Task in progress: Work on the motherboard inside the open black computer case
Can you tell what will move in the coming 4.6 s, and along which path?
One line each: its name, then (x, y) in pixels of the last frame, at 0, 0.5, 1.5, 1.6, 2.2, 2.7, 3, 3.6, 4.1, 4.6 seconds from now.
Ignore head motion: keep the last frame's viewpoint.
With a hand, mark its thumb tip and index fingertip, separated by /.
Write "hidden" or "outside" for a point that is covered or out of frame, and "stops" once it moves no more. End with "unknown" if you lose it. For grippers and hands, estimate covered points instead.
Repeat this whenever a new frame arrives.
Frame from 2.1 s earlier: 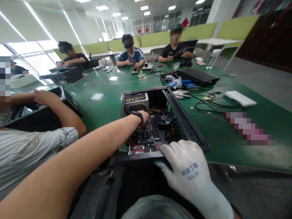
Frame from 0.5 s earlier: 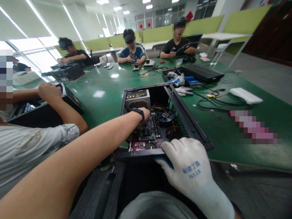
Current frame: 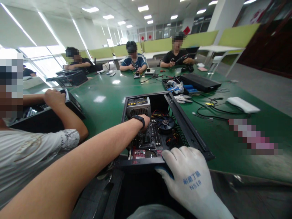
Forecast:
open black computer case: (160, 131) (160, 131) (159, 131) (159, 132) (158, 131) (158, 131) (158, 131) (149, 105) (144, 90) (145, 92)
right hand: (161, 167)/(165, 158) (161, 166)/(165, 158) (161, 167)/(166, 159) (161, 166)/(166, 159) (160, 167)/(165, 158) (160, 167)/(165, 159) (158, 166)/(167, 161) (147, 114)/(154, 109) (143, 94)/(149, 90) (143, 100)/(149, 95)

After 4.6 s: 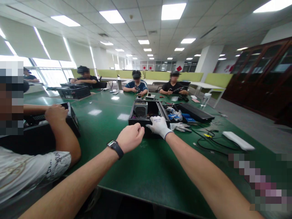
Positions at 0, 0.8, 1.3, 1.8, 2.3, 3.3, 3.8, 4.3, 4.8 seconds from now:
open black computer case: (149, 118) (163, 160) (165, 164) stops
left hand: (143, 128)/(140, 135) (149, 156)/(149, 152) (144, 163)/(145, 154) (142, 164)/(145, 153) (144, 163)/(145, 153) (143, 163)/(146, 152) (143, 164)/(146, 153) (144, 166)/(146, 155) (153, 162)/(151, 158)
right hand: (147, 125)/(152, 121) (166, 200)/(173, 192) (169, 214)/(177, 204) (169, 213)/(177, 203) (168, 213)/(177, 205) (169, 212)/(177, 204) (170, 213)/(177, 206) (170, 213)/(176, 204) (169, 212)/(177, 206)

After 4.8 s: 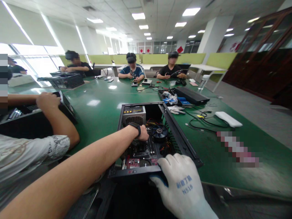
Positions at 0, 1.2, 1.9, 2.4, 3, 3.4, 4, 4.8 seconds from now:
open black computer case: (154, 139) (142, 100) (142, 105) (148, 131) (152, 138) stops
left hand: (146, 140)/(144, 138) (134, 112)/(134, 118) (130, 111)/(130, 115) (142, 126)/(141, 120) (133, 141)/(137, 135) (135, 141)/(138, 134) stops
right hand: (155, 173)/(161, 169) (141, 107)/(147, 104) (140, 111)/(145, 107) (147, 151)/(154, 146) (151, 172)/(158, 166) stops

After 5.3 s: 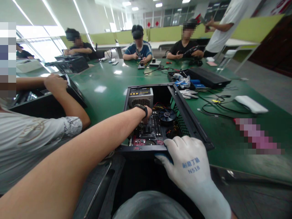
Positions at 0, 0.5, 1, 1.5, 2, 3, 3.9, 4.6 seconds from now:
open black computer case: (162, 121) (161, 121) (155, 101) (151, 81) (152, 84) (161, 119) stops
right hand: (160, 152)/(167, 147) (160, 152)/(167, 148) (155, 113)/(163, 108) (150, 87)/(156, 82) (150, 91)/(156, 87) (160, 148)/(166, 143) stops

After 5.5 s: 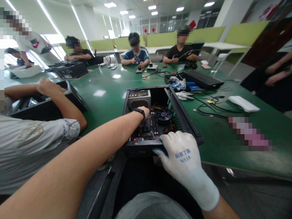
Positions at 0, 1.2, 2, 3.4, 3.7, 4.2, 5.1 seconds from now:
open black computer case: (158, 121) (158, 121) (152, 98) (153, 103) (157, 117) (161, 122) (160, 123)
left hand: (143, 124)/(145, 117) (155, 116)/(149, 116) (141, 87)/(141, 97) (146, 95)/(144, 94) (146, 116)/(147, 114) (143, 126)/(146, 120) (142, 127)/(145, 120)
right hand: (157, 148)/(163, 142) (158, 148)/(163, 142) (151, 106)/(158, 101) (151, 117)/(158, 113) (155, 142)/(162, 137) (159, 154)/(165, 148) (159, 154)/(164, 149)

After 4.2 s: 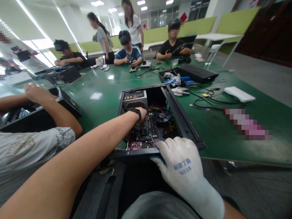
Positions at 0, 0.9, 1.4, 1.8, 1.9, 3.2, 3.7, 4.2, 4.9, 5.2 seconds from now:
open black computer case: (155, 122) (155, 123) (157, 124) (158, 123) (158, 123) hidden hidden (148, 105) (139, 83) (140, 83)
left hand: (139, 127)/(142, 120) (139, 128)/(142, 120) (139, 127)/(142, 119) (141, 128)/(142, 118) (141, 127)/(142, 118) (141, 127)/(143, 119) (150, 120)/(147, 112) (138, 87)/(136, 97) (128, 89)/(125, 99) (124, 91)/(123, 99)
right hand: (155, 156)/(161, 149) (155, 156)/(160, 150) (159, 153)/(159, 148) (160, 150)/(159, 148) (160, 150)/(159, 148) unknown

